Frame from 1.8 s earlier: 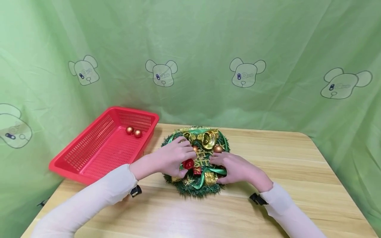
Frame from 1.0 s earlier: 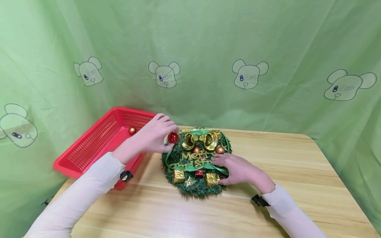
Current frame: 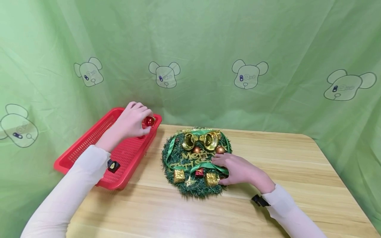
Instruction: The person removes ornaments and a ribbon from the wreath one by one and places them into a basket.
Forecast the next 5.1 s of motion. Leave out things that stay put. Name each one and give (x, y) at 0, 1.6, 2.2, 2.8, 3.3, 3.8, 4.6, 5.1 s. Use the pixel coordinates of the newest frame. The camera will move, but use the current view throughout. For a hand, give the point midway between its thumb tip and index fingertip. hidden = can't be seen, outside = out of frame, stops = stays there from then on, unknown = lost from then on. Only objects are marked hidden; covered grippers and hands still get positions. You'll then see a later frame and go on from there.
shiny red ball ornament: (149, 122) (125, 124) (123, 131) (125, 134) stops
left hand: (160, 122) (137, 124) (134, 129) (135, 132) (136, 132) (136, 132) (137, 127) (141, 124)

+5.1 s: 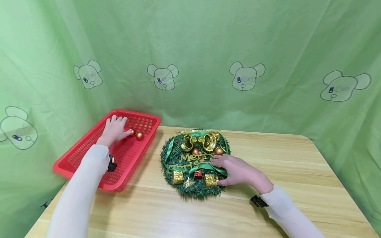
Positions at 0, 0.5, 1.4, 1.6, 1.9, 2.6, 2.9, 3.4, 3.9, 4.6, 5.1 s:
left hand: (140, 126) (148, 115) (184, 111) (193, 115) (207, 124) (228, 144) (230, 147) (231, 150) (230, 152) (230, 151) (229, 147)

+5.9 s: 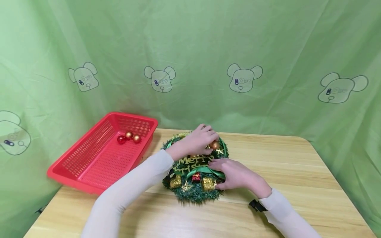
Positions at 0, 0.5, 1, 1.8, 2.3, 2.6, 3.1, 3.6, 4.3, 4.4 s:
gold ball ornament: (214, 145) (200, 136) (176, 127) (141, 122) (131, 125) (129, 130) (127, 135) (126, 138) stops
left hand: (224, 145) (209, 136) (185, 128) (150, 122) (141, 126) (139, 130) (138, 135) (137, 138) stops

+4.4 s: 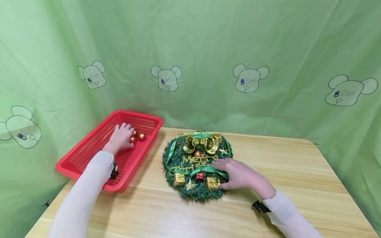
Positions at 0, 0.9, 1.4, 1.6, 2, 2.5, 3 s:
left hand: (143, 137) (144, 137) (145, 136) (145, 136) (144, 132) (146, 121) unknown

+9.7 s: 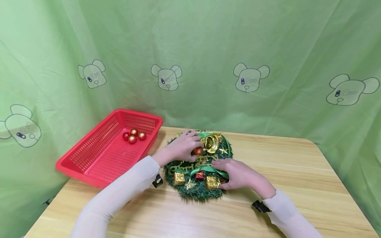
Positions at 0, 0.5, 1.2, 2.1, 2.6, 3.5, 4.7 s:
copper-gold ball ornament: (198, 151) (194, 144) (173, 130) (146, 122) (137, 126) (128, 130) (121, 136)
left hand: (208, 151) (205, 145) (185, 131) (157, 123) (150, 127) (141, 132) (132, 134)

